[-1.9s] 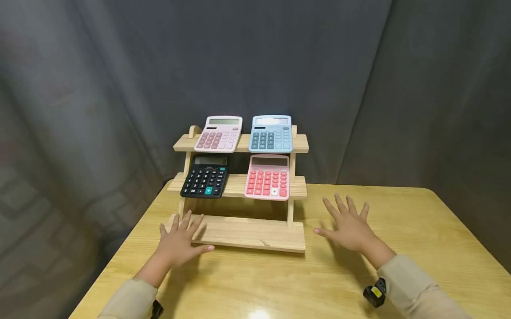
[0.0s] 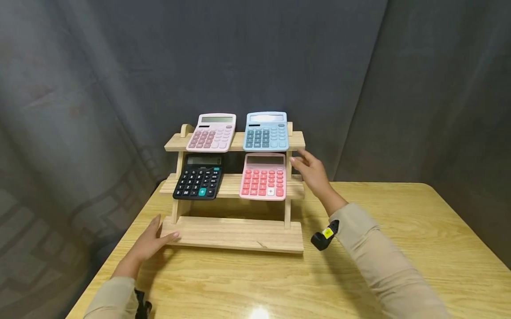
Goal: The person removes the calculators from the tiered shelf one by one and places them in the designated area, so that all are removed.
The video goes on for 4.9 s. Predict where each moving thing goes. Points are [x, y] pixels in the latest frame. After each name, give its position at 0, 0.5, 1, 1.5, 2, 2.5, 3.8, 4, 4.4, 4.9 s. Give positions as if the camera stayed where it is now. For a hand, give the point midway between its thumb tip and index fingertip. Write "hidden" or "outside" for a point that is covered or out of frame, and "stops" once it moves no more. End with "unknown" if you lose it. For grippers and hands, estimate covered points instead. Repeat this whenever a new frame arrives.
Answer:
light blue calculator: [266, 131] [266, 131] [266, 131] [266, 131] [267, 133] [269, 132] [312, 144] [320, 147] [336, 153] [341, 167]
right hand: [298, 152] [291, 146] [288, 141] [289, 141] [291, 142] [294, 144] [343, 167] [351, 169] [367, 177] [373, 187]

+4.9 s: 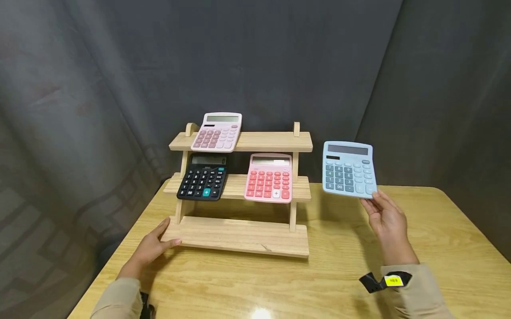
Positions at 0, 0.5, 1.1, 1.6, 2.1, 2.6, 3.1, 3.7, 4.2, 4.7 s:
light blue calculator: [349, 169] [341, 182] [335, 191] [333, 193] [330, 192] [329, 191] [330, 193] stops
right hand: [382, 191] [372, 202] [365, 207] [361, 205] [359, 204] [359, 204] [360, 210] [362, 210] [358, 199] [346, 187]

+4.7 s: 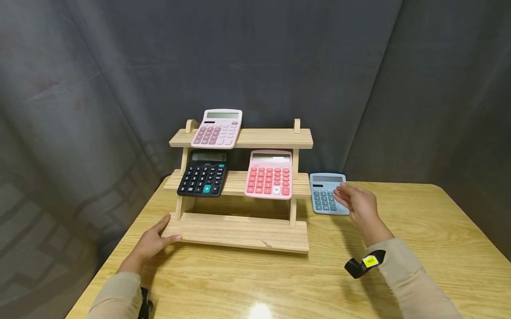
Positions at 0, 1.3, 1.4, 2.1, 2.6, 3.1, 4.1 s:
right hand: [346, 184] [293, 160] [289, 159] [262, 149] [248, 144] [239, 144] [234, 140]

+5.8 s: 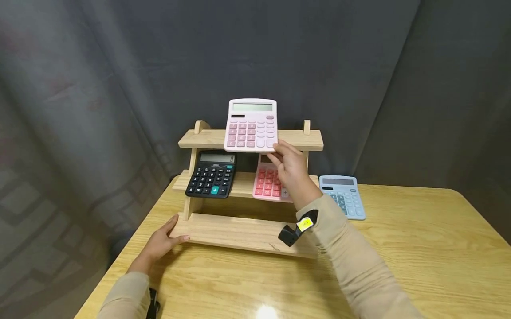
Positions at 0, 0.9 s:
pale pink calculator with mauve keys: [252, 125] [307, 139]
right hand: [278, 140] [337, 158]

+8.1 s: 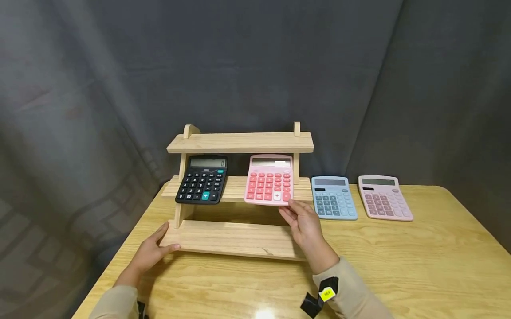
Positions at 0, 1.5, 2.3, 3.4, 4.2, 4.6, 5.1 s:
pink calculator with coral keys: [270, 180] [290, 198] [351, 220] [347, 240] stops
right hand: [293, 201] [322, 224] [385, 248] [387, 265] [388, 267] [384, 254] [353, 243]

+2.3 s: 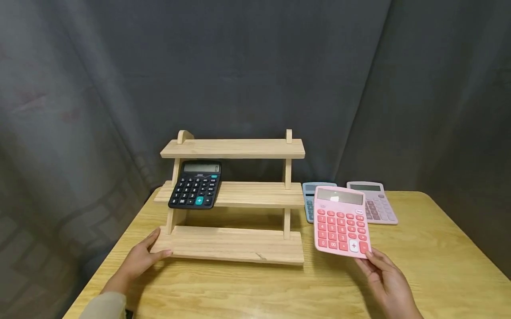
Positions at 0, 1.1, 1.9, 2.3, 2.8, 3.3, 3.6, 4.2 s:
pink calculator with coral keys: [342, 222] [338, 243] stops
right hand: [373, 249] [376, 267] [377, 268] [373, 256] [343, 246] [311, 234] [296, 227] [257, 211]

